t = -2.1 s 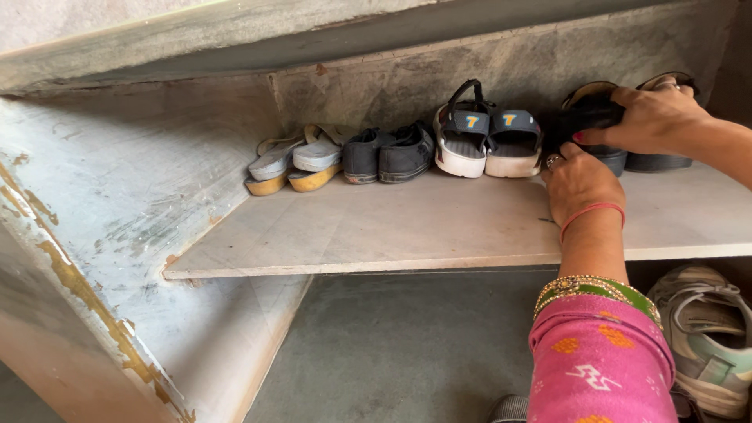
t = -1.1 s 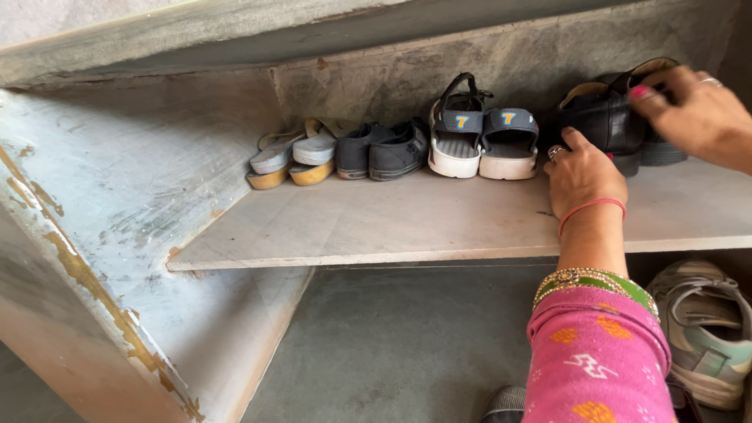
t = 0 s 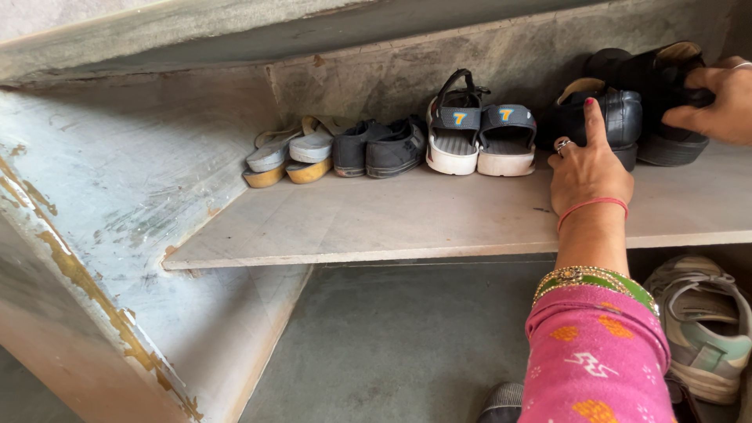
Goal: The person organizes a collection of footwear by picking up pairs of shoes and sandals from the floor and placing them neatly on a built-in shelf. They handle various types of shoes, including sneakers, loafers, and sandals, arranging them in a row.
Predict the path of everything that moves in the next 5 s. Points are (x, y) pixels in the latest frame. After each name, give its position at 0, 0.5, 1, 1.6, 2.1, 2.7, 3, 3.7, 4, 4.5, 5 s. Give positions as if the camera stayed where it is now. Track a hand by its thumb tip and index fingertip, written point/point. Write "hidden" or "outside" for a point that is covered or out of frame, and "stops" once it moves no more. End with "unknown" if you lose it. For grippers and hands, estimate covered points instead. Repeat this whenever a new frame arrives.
black leather shoe: (597, 122) (590, 120) (589, 120) (595, 119) (582, 109) (587, 127) stops
black leather shoe: (660, 102) (660, 110) (656, 109) (660, 106) (656, 96) (672, 119) stops
left hand: (591, 169)/(563, 110) (598, 171)/(571, 103) (587, 155)/(579, 98) (605, 163)/(574, 110) (596, 150)/(571, 112) (595, 198)/(583, 186) (608, 217)/(577, 182) (581, 237)/(577, 212) (587, 251)/(578, 215) (544, 338)/(533, 291) (491, 406)/(489, 392)
right hand: (668, 120)/(686, 81) (651, 118)/(701, 82) (635, 144)/(717, 97) (639, 142)/(721, 91) (628, 159)/(638, 119) (601, 192)/(607, 152) (615, 201)/(606, 165) (617, 259)/(597, 215) (610, 279)/(599, 216) (575, 368)/(555, 295) outside/(501, 392)

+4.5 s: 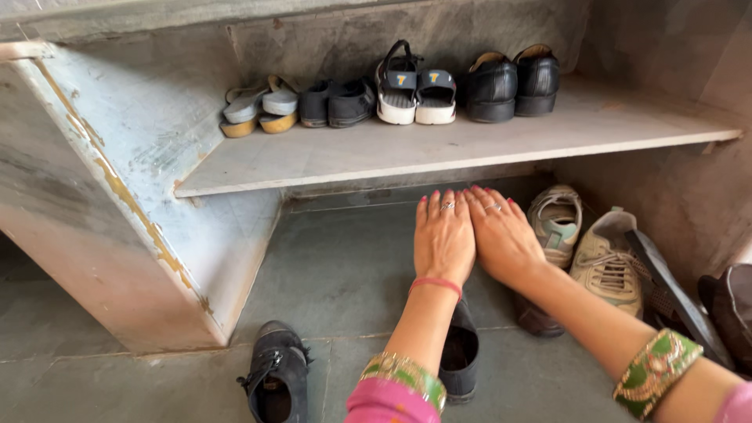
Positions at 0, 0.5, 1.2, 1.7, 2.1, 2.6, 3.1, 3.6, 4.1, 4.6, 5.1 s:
black canvas lace-up shoe: (277, 374) (277, 374) (277, 374) (276, 376) (279, 376) (278, 380) (288, 375) (384, 331) (394, 378) (397, 333) (426, 332)
black canvas lace-up shoe: (458, 352) (458, 352) (438, 332) (439, 332) (444, 321) (445, 318) (448, 316) (447, 300) (384, 287) (349, 333) (379, 337)
left hand: (462, 216)/(456, 192) (433, 259)/(432, 255) (375, 304)/(376, 302) (311, 338)/(303, 338) (317, 343)/(292, 332) (306, 349)/(303, 351) (315, 341)/(317, 343) (413, 321)/(412, 321) (374, 280)/(355, 273) (328, 324)/(322, 294) (358, 336)/(348, 308)
right hand: (478, 232)/(468, 192) (448, 278)/(439, 250) (425, 333)/(424, 311) (432, 349)/(441, 333) (433, 371)/(433, 337) (439, 365)/(433, 336) (436, 353)/(427, 333) (435, 329)/(428, 314) (382, 330)/(375, 320) (378, 331)/(381, 322) (406, 377)/(414, 346)

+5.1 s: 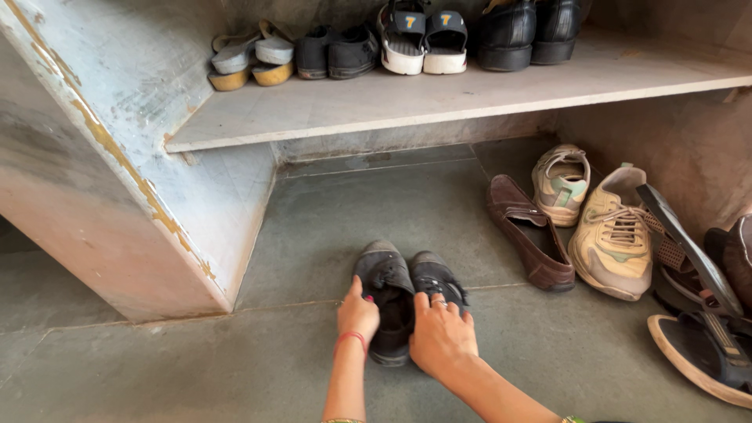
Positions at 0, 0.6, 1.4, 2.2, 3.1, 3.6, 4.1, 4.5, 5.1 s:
black canvas lace-up shoe: (438, 294) (489, 292) (500, 291) (498, 295) (528, 276) (661, 191) outside outside outside
black canvas lace-up shoe: (387, 301) (437, 303) (445, 315) (443, 300) (459, 281) (522, 205) outside outside outside
left hand: (365, 301)/(354, 274) (426, 309)/(411, 284) (421, 323)/(417, 296) (481, 366)/(470, 346) (491, 282)/(488, 282) (598, 196)/(590, 203) outside outside outside
right hand: (418, 338)/(426, 307) (493, 334)/(484, 302) (489, 316)/(480, 292) (503, 352)/(507, 341) (526, 293)/(539, 275) (647, 209)/(669, 173) outside outside outside

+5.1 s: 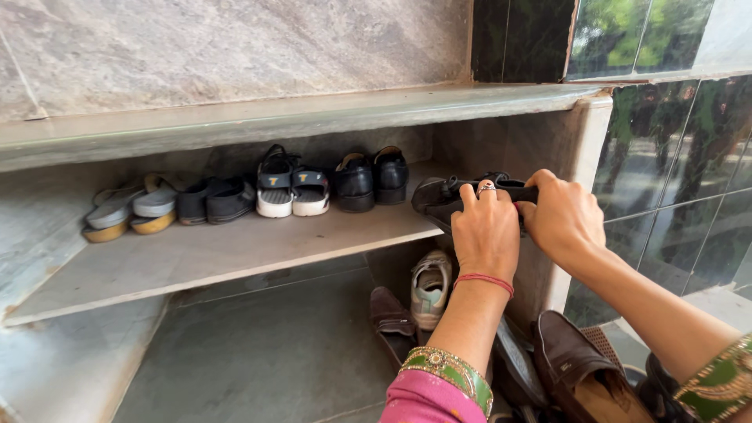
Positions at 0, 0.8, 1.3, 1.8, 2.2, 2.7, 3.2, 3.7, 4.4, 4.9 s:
black canvas lace-up shoe: (513, 196) (476, 200) (458, 199) (451, 193) (452, 191) (453, 190) (453, 190) (458, 190) stops
black canvas lace-up shoe: (447, 201) (429, 202) (422, 197) (418, 193) (419, 191) (419, 191) (421, 191) (425, 191) stops
left hand: (500, 209)/(497, 206) (456, 207)/(458, 208) (437, 203)/(438, 201) (438, 201)/(434, 200) (437, 196)/(434, 195) (442, 198)/(429, 191) (441, 200)/(432, 190) (447, 202)/(430, 193) (445, 202)/(423, 194) (446, 202)/(420, 191)
right hand: (519, 205)/(532, 186) (480, 210)/(488, 199) (461, 209)/(470, 197) (460, 210)/(460, 198) (456, 204)/(457, 196) (451, 199)/(467, 190) (456, 202)/(467, 197) (457, 204)/(468, 193) (459, 205)/(465, 197) (464, 209)/(469, 190)

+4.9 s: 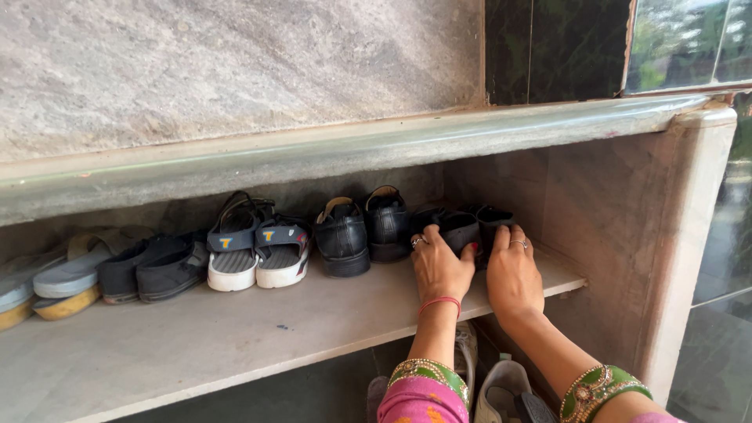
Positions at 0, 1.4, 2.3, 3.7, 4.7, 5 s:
black canvas lace-up shoe: (491, 226) (491, 224) (483, 220) (475, 215) stops
black canvas lace-up shoe: (447, 229) (442, 227) (433, 223) (431, 219) stops
left hand: (472, 245)/(434, 229) (472, 239)/(444, 230) (469, 230)/(433, 226) (456, 229)/(431, 225) (449, 234)/(433, 223) (448, 234)/(431, 222)
right hand: (499, 256)/(506, 228) (491, 249)/(488, 222) (478, 239)/(482, 206) (461, 230)/(489, 220) (463, 242)/(472, 237) (459, 239)/(470, 238)

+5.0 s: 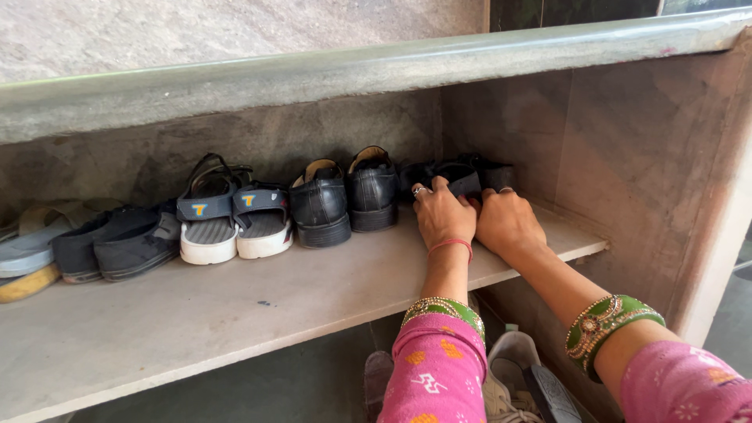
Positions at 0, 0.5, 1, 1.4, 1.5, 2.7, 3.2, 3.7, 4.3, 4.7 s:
black canvas lace-up shoe: (491, 175) (492, 175) (489, 172) (517, 162) stops
black canvas lace-up shoe: (443, 179) (445, 179) (442, 177) (443, 175) (473, 173) stops
left hand: (462, 197)/(442, 186) (469, 193)/(448, 186) (457, 192)/(450, 184) (468, 205)/(454, 183) (471, 212)/(465, 194) (618, 361)/(597, 321) outside outside outside outside
right hand: (475, 203)/(487, 202) (483, 205)/(491, 200) (483, 207)/(488, 202) (489, 228)/(482, 202) (493, 233)/(482, 209) outside/(641, 356) outside outside outside outside

